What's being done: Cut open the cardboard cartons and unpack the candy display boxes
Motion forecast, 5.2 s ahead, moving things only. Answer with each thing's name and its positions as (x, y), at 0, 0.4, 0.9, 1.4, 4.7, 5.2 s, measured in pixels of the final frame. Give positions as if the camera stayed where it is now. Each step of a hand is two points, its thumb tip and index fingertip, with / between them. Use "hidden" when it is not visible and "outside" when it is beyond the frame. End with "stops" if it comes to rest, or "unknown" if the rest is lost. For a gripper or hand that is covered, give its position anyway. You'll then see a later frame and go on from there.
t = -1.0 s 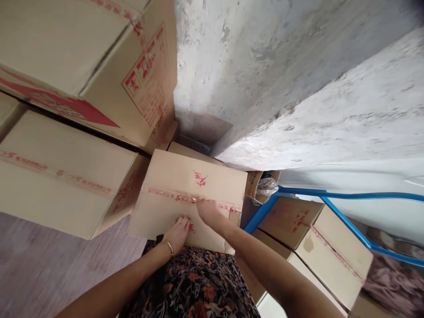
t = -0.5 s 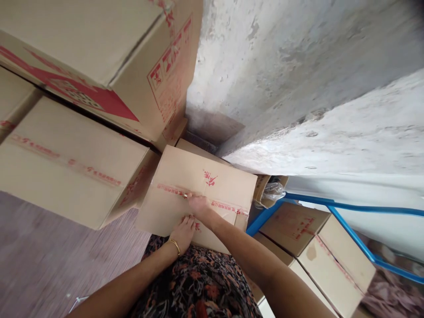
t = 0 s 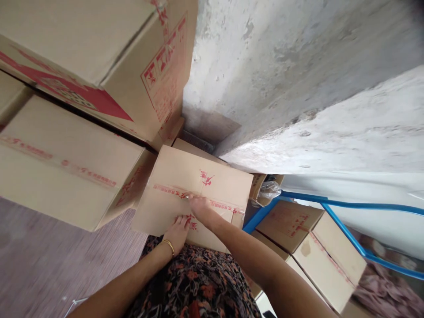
cardboard candy carton with red print: (194, 197) (192, 197) (192, 195) (191, 195) hidden (182, 209)
small pale box cutter: (207, 202) (211, 203) (209, 182) (209, 183) hidden hidden
left hand: (185, 228)/(188, 225) (185, 216)/(190, 207) (198, 210)/(202, 199) (208, 202)/(206, 196) unknown

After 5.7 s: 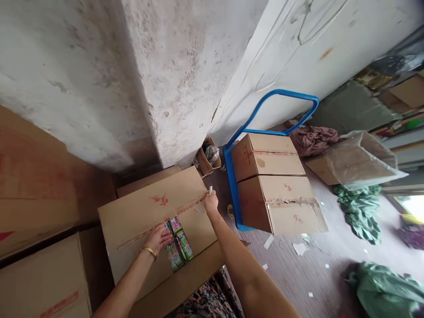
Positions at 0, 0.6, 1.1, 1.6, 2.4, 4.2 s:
cardboard candy carton with red print: (162, 238) (162, 229) (162, 227) (168, 227) (170, 231) (170, 235)
small pale box cutter: (211, 191) (217, 188) (216, 188) (216, 199) (217, 202) (204, 211)
left hand: (164, 227)/(165, 225) (160, 225)/(164, 222) (189, 202)/(195, 194) (208, 189)/(207, 189) (207, 195)/(203, 194) (168, 219)/(176, 202)
right hand: (209, 194)/(207, 193) (212, 192)/(211, 189) (213, 193)/(211, 190) (212, 199)/(212, 198) (211, 202)/(211, 201) (198, 206)/(198, 208)

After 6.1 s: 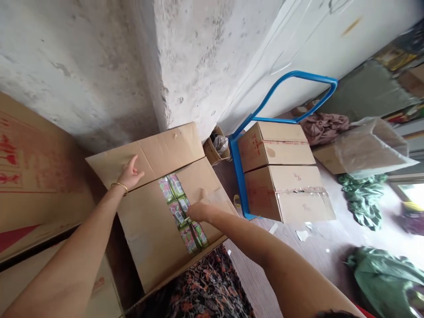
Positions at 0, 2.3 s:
cardboard candy carton with red print: (174, 208) (195, 228)
left hand: (143, 171)/(137, 156) (99, 306)/(81, 286)
right hand: (193, 218)/(193, 219) (263, 211)/(258, 209)

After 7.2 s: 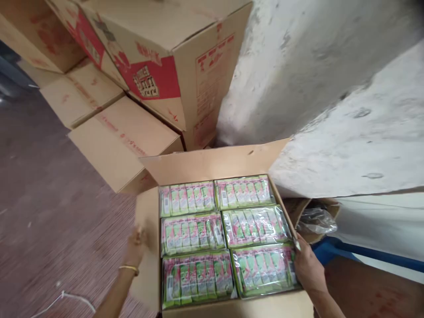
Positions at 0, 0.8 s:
cardboard candy carton with red print: (222, 234) (217, 224)
left hand: (144, 216)/(137, 211) (177, 161)/(174, 154)

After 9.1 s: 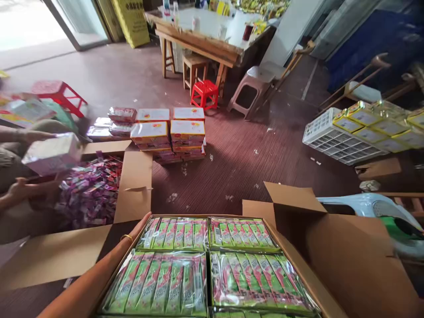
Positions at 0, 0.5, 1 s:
cardboard candy carton with red print: (209, 269) (208, 252) (210, 242)
left hand: (155, 211)/(160, 215) (159, 225)/(167, 235) (164, 238)/(159, 231)

